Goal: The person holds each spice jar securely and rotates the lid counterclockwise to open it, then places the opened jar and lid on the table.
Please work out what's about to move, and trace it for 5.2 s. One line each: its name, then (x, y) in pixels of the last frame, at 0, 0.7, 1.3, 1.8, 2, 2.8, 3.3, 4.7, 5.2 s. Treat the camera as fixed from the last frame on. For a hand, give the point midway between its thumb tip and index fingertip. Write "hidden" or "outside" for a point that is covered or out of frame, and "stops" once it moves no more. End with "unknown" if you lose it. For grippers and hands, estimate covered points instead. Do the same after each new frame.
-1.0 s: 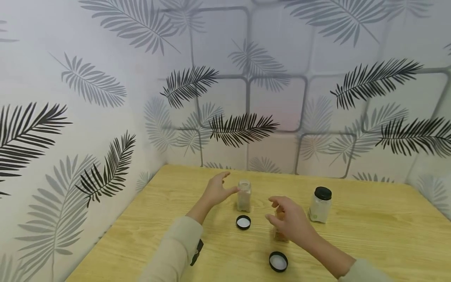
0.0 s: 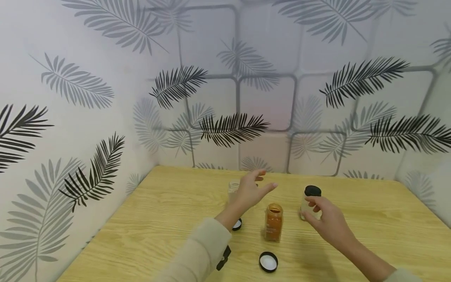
left hand: (270, 173) (302, 183) (315, 200) (315, 207) (312, 206) (308, 200) (308, 198) stops
right hand: (298, 200) (319, 195) (318, 188) (311, 186) (310, 186) (306, 187) stops

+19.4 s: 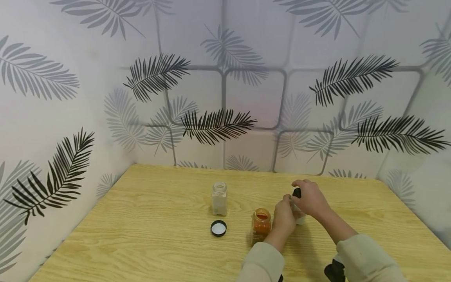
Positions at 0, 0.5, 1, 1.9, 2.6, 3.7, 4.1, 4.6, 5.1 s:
black lid of the white spice jar: (299, 193) (299, 192) (299, 192) (311, 191) (320, 212) (309, 237) (305, 240) stops
right hand: (288, 188) (289, 188) (290, 188) (300, 185) (308, 201) (299, 229) (297, 229) stops

